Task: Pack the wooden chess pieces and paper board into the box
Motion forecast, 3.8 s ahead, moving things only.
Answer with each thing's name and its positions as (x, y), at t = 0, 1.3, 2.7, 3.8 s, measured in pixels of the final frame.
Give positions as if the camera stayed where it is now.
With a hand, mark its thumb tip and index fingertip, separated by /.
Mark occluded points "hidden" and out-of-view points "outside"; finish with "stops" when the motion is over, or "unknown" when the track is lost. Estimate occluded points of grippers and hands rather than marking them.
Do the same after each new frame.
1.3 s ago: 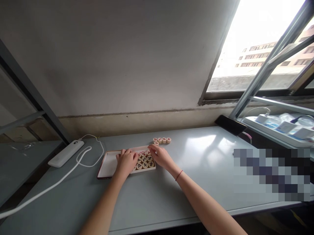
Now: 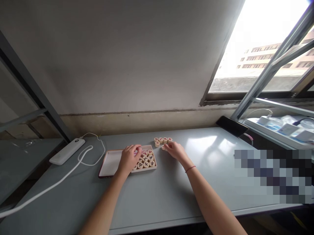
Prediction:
round wooden chess piece: hidden (151, 151) (163, 144) hidden
left hand: (140, 149)/(142, 148) (139, 153)/(140, 154) (142, 151)/(144, 148) (146, 151)/(145, 153)
right hand: (165, 145)/(168, 151) (155, 153)/(150, 149) (163, 146)/(163, 143) (149, 149)/(149, 151)

